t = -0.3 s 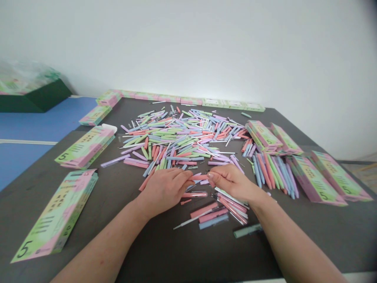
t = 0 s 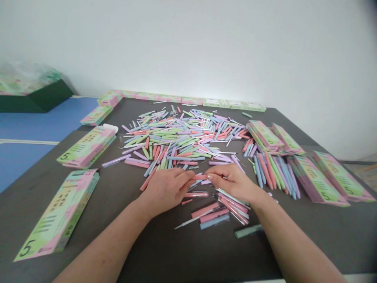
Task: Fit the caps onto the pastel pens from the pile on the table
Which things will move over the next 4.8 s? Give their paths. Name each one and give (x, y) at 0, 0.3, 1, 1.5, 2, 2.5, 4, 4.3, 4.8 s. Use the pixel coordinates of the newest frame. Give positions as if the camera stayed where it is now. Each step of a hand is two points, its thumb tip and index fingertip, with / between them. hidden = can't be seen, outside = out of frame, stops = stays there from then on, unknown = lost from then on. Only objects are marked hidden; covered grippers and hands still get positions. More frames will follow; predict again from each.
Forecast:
pink pen front barrel: (190, 178) (190, 176) (191, 176) (190, 175) (190, 175) (191, 175) hidden hidden (180, 182)
short pink pen cap piece: (203, 177) (207, 174) (206, 175) (204, 173) (205, 174) (203, 173) (227, 158) (218, 161) (202, 171)
white pen refill: hidden hidden hidden hidden hidden hidden (199, 167) (199, 165) (192, 159)
left hand: (193, 181)/(194, 178) (193, 179)/(192, 175) (192, 179)/(191, 176) (192, 179)/(191, 176) (193, 179)/(191, 176) (193, 178)/(191, 176) (187, 174)/(189, 172) (188, 172)/(190, 170) (193, 165)/(192, 173)
right hand: (207, 177)/(205, 182) (210, 176)/(206, 174) (205, 177)/(201, 177) (208, 175)/(206, 177) (206, 176)/(206, 178) (208, 172)/(210, 180) (227, 147)/(227, 159) (221, 151)/(219, 160) (206, 167)/(206, 168)

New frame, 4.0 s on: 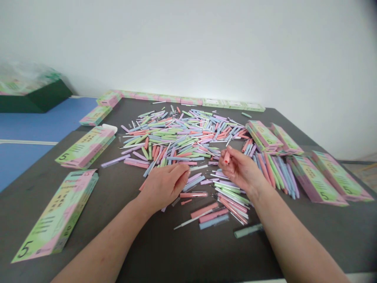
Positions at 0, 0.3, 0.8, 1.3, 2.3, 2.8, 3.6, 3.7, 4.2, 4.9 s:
pink pen front barrel: hidden hidden (180, 182) (179, 186) (182, 189) (183, 188) (184, 185) (184, 186) (189, 178) (193, 178)
short pink pen cap piece: (227, 158) (217, 161) (201, 171) (204, 167) (204, 180) (211, 178) (224, 174) (225, 174) hidden hidden
white pen refill: (199, 167) (198, 165) (192, 159) (192, 159) (193, 160) (195, 160) (197, 163) (198, 164) (201, 168) (204, 169)
left hand: (187, 174)/(189, 172) (187, 172)/(189, 170) (192, 165)/(191, 173) (193, 167)/(193, 176) (195, 170)/(193, 176) (195, 172)/(194, 178) (195, 171)/(194, 182) (195, 172)/(194, 183) (196, 179)/(197, 181) (198, 181)/(201, 181)
right hand: (226, 147)/(226, 159) (220, 151)/(219, 161) (205, 167)/(205, 168) (208, 164)/(208, 167) (197, 180)/(192, 177) (197, 183)/(195, 182) (215, 167)/(212, 162) (215, 169)/(214, 165) (208, 160)/(206, 164) (212, 160)/(211, 164)

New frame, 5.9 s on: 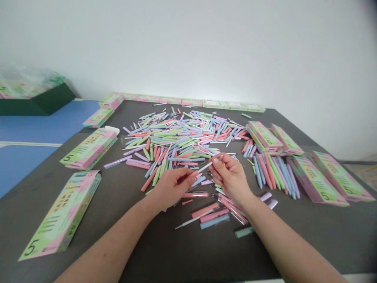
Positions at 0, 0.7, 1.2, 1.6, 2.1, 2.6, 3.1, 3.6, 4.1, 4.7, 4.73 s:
pink pen front barrel: (190, 177) (191, 176) (195, 176) (196, 176) (196, 174) (198, 170) (202, 166) stops
white pen refill: (205, 167) (205, 167) (206, 168) (208, 169) (207, 167) (221, 158) (227, 155) stops
left hand: (197, 178)/(194, 184) (197, 178)/(197, 178) (197, 178)/(201, 176) (198, 179)/(202, 179) (198, 179)/(201, 175) (199, 183)/(194, 171) (190, 174)/(191, 175) (191, 173)/(191, 179) (191, 171)/(189, 179) (188, 172)/(190, 176) (188, 172)/(190, 177)

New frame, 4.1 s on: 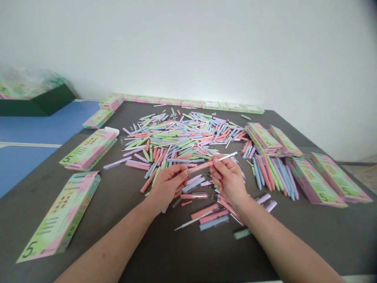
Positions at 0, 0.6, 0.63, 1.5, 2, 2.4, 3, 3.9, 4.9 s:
white pen refill: (225, 157) (224, 157) (224, 157) (222, 155) (225, 154) (222, 155) (222, 157) (216, 160) (216, 160)
left hand: (190, 172)/(188, 180) (187, 173)/(189, 177) (187, 173)/(189, 178) (194, 182)/(194, 189) (191, 178)/(194, 180) (194, 178)/(196, 173) (190, 174)/(194, 172) (187, 173)/(191, 174) (191, 175)/(193, 167)
right hand: (213, 159)/(212, 162) (212, 159)/(211, 163) (212, 159)/(211, 163) (212, 160)/(211, 165) (213, 159)/(212, 163) (211, 161)/(209, 164) (216, 158)/(213, 158) (221, 154)/(220, 159) (221, 154)/(220, 158)

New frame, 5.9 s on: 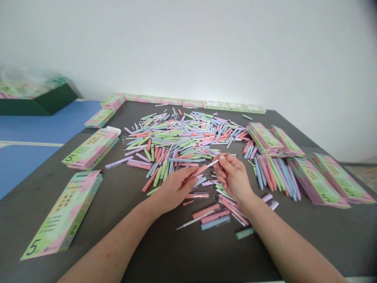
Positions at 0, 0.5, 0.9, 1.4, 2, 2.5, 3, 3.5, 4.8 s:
pink pen front barrel: (198, 172) (195, 178) (191, 181) hidden hidden hidden hidden hidden hidden
short pink pen cap piece: hidden hidden (218, 187) (215, 180) (207, 188) (213, 184) (212, 176) (234, 164) (228, 167)
white pen refill: (213, 164) (207, 168) (201, 171) (198, 167) (206, 174) (199, 169) (194, 166) (201, 169) (201, 169)
left hand: (197, 179)/(202, 170) (198, 179)/(200, 179) (196, 180)/(196, 183) (193, 175)/(191, 186) (201, 183)/(204, 179) (196, 178)/(197, 180) (195, 175)/(194, 179) (196, 175)/(196, 182) (193, 175)/(195, 174)
right hand: (219, 156)/(218, 162) (211, 160)/(210, 166) (207, 165)/(204, 170) (208, 177)/(206, 165) (199, 172)/(200, 166) (207, 174)/(207, 165) (197, 174)/(197, 172) (222, 158)/(221, 157) (211, 166)/(212, 166)

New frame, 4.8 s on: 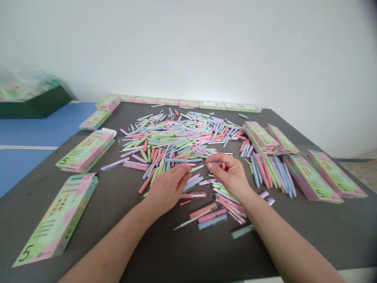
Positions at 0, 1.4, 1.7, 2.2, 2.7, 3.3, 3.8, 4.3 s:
short pink pen cap piece: (223, 166) (225, 161) (223, 162) (217, 164) (205, 166) (206, 169) stops
right hand: (206, 165)/(207, 165) (231, 150)/(239, 148) (230, 150)/(238, 149) (224, 152)/(228, 151) (212, 160)/(209, 162) (205, 171)/(207, 168) (200, 174)/(202, 173) (202, 176)/(203, 174)

